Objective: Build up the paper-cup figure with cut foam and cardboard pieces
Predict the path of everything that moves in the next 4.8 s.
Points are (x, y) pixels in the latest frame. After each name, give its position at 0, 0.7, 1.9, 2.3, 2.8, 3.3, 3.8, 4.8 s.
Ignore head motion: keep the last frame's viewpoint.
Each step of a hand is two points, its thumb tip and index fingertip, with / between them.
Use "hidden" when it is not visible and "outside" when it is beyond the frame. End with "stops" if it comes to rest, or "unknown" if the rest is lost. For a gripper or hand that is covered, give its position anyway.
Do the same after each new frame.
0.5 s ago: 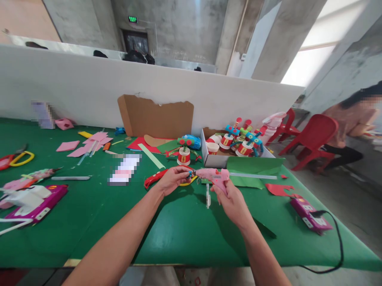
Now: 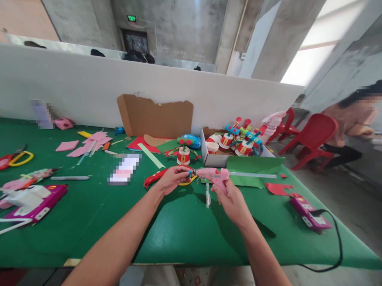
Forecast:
pink hot glue gun: (216, 176) (219, 176) (221, 175) (225, 175) (259, 191) (255, 196) stops
small blue foam piece with striped stem: (191, 173) (192, 174) (191, 173) (188, 171) (188, 171) (189, 168) stops
left hand: (191, 173)/(191, 172) (192, 174)/(192, 172) (190, 172)/(190, 171) (189, 169)/(188, 165) (188, 170)/(187, 167) (189, 168)/(186, 165) (188, 167)/(185, 163) (189, 169)/(187, 166)
right hand: (215, 185)/(212, 184) (217, 185)/(217, 178) (219, 182)/(216, 182) (223, 180)/(221, 181) (254, 195)/(260, 205) (248, 186)/(251, 190) (190, 164)/(189, 163) (190, 166)/(190, 166)

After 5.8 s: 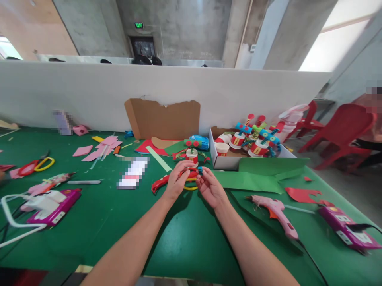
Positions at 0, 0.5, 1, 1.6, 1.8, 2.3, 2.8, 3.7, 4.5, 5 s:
small blue foam piece with striped stem: (200, 170) (200, 171) (199, 173) (199, 173) (199, 175) (199, 173) (199, 172) (198, 179) (199, 177) (197, 173)
left hand: (191, 170)/(196, 166) (190, 171)/(197, 169) (191, 172)/(198, 170) (192, 173)/(199, 172) (193, 174)/(201, 173) (193, 177)/(202, 171) (198, 176)/(199, 169) (199, 178)/(203, 175) (196, 175)/(199, 169) (197, 176)/(198, 173)
right hand: (201, 170)/(203, 168) (201, 171)/(203, 170) (201, 172)/(202, 171) (200, 172)/(202, 171) (200, 172)/(202, 172) (200, 172)/(201, 171) (200, 172)/(201, 170) (198, 175)/(199, 175) (198, 174)/(202, 173) (205, 167)/(202, 174)

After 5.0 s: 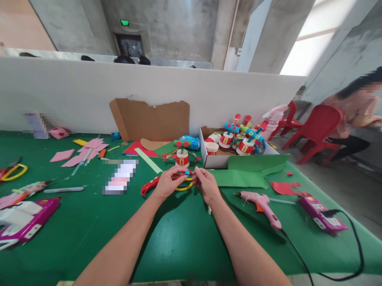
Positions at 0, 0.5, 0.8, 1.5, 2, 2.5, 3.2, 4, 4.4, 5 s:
pink hot glue gun: (261, 201) (261, 201) (261, 201) (261, 201) (262, 203) (269, 182) (217, 178) (214, 179) stops
left hand: (187, 176)/(188, 173) (184, 177)/(188, 173) (188, 179)/(188, 172) (185, 174)/(184, 169) (183, 173)/(181, 170) (184, 173)/(180, 170) (188, 179)/(186, 174) stops
right hand: (195, 166)/(192, 173) (186, 176)/(186, 174) (188, 175)/(188, 174) (212, 174)/(209, 177) (264, 212)/(268, 213) (264, 195)/(266, 192) (215, 186)/(213, 189) (214, 186)/(210, 186) stops

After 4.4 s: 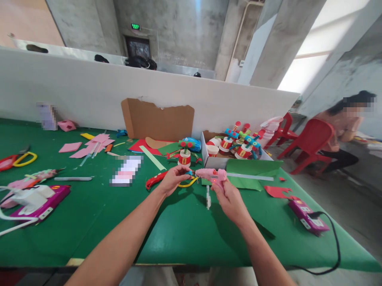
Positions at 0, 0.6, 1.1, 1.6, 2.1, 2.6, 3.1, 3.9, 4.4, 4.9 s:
pink hot glue gun: (215, 176) (215, 176) (215, 176) (215, 176) (216, 176) (219, 176) (221, 176) (254, 196) stops
small blue foam piece with striped stem: (190, 173) (190, 173) (190, 173) (190, 173) (191, 173) (190, 173) (191, 172) (187, 172) (184, 166) (175, 127)
left hand: (192, 177)/(190, 172) (193, 177)/(190, 172) (193, 177)/(190, 172) (193, 177)/(191, 172) (193, 176)/(191, 172) (192, 176)/(191, 172) (192, 175)/(191, 172) (187, 175)/(189, 169) (185, 168)/(185, 163) (176, 128)/(173, 125)
right hand: (215, 182)/(210, 182) (214, 182)/(210, 181) (215, 182)/(210, 182) (214, 183)/(210, 183) (215, 182)/(212, 187) (216, 180)/(214, 186) (217, 180)/(217, 187) (248, 200)/(251, 205) (240, 176)/(242, 182) (195, 143)/(198, 144)

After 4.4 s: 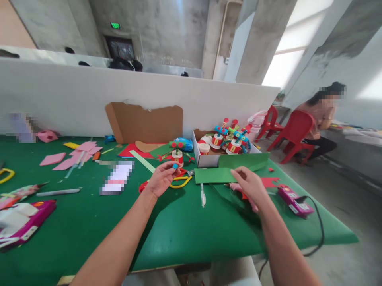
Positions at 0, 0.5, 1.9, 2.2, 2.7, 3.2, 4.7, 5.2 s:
small blue foam piece with striped stem: (175, 166) (162, 129) (177, 139) stops
left hand: (176, 168)/(177, 163) (164, 129)/(161, 126) (173, 138)/(178, 139) (175, 140)/(181, 139) (174, 140)/(181, 138) (173, 140)/(181, 137) (174, 142)/(182, 140) (175, 142)/(183, 134)
right hand: (231, 170)/(233, 176) (185, 142)/(189, 143) (181, 145)/(181, 138) stops

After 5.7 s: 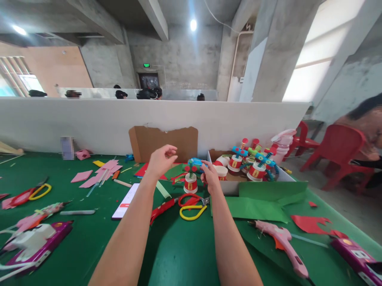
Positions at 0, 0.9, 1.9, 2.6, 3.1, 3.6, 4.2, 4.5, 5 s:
left hand: (176, 156)/(177, 150) (191, 163)/(192, 160) (192, 165)/(192, 160) (188, 160)/(189, 157) (190, 160)/(190, 157) (192, 163)/(192, 160) (193, 161)/(192, 162) stops
right hand: (201, 163)/(200, 161) (191, 167)/(192, 163) (193, 167)/(193, 163) (199, 163)/(199, 164) (203, 163)/(200, 162) (190, 168)/(192, 161) (192, 168)/(191, 165) (192, 168)/(191, 166) (192, 167)/(192, 163)

